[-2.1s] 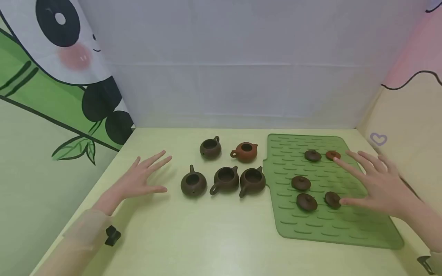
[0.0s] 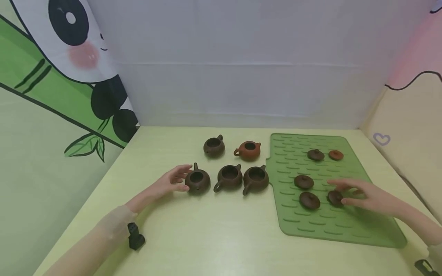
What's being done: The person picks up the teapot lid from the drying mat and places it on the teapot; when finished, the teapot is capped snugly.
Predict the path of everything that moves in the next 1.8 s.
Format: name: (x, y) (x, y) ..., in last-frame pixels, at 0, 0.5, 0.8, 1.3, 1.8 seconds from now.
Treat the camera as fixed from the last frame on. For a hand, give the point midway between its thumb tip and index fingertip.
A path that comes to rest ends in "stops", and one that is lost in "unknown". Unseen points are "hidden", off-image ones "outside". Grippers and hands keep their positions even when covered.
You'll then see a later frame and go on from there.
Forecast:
dark brown teapot lid: (336, 198) (335, 197) (334, 197) (328, 184) (301, 165)
right hand: (326, 191) (330, 195) (329, 195) (323, 180) (296, 163)

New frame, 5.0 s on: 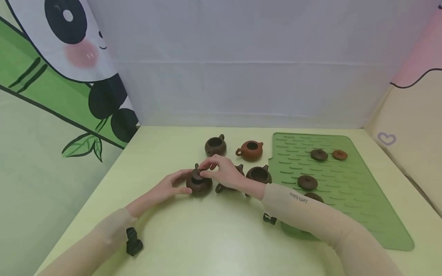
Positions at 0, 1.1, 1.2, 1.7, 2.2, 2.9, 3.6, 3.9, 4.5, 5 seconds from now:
right hand: (194, 172) (191, 176) (191, 176) (194, 174) (229, 162) (280, 159) (302, 173) (307, 185) (310, 197) (310, 199)

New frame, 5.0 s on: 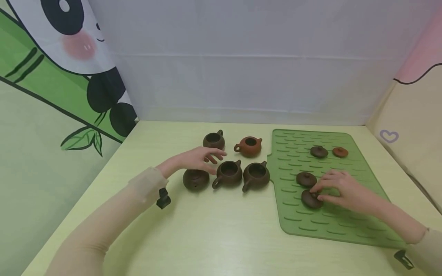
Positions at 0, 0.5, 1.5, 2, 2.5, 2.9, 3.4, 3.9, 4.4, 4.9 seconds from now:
dark brown teapot lid: (312, 199) (309, 196) (267, 171) (246, 162) (231, 164) (230, 166) (229, 169) stops
right hand: (307, 196) (305, 193) (265, 169) (243, 160) (228, 161) (226, 163) (225, 167) stops

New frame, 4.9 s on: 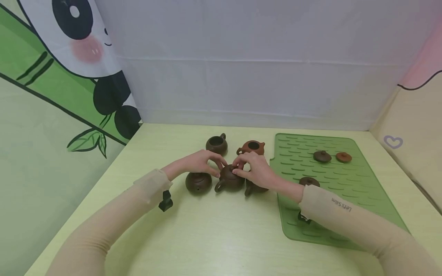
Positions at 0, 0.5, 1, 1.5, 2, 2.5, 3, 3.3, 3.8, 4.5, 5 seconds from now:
dark brown teapot lid: (309, 182) (309, 182) (309, 182) (309, 182) (309, 182) (309, 182) (309, 182) (308, 182) (308, 181) (299, 177) (287, 168)
left hand: (218, 171) (218, 171) (215, 166) (225, 159) (241, 164) (245, 170) stops
right hand: (227, 170) (241, 170) (266, 171) (288, 171) (301, 170) (305, 177) (306, 180) (304, 177) (303, 180) (296, 174) (284, 166)

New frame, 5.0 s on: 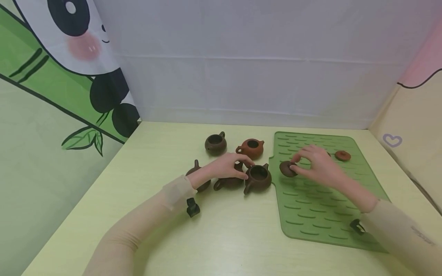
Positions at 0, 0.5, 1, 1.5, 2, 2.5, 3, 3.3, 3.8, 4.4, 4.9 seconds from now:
dark brown teapot lid: (289, 169) (271, 170) (257, 177) (254, 181) stops
left hand: (244, 171) (241, 175) (238, 179) (239, 180) (239, 179) (239, 179) (236, 168) (226, 146) (207, 132) (204, 142) (202, 145)
right hand: (284, 166) (269, 168) (253, 174) (250, 178) stops

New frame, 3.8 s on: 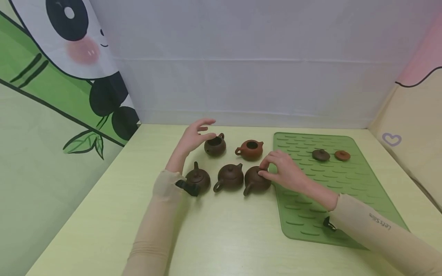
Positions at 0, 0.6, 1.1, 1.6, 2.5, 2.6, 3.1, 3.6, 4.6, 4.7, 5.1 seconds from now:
left hand: (209, 128) (206, 139) (204, 142) (202, 143) stops
right hand: (253, 172) (254, 173) (253, 172) (253, 171) (254, 172) (255, 172) (285, 151) (308, 142) (314, 148) stops

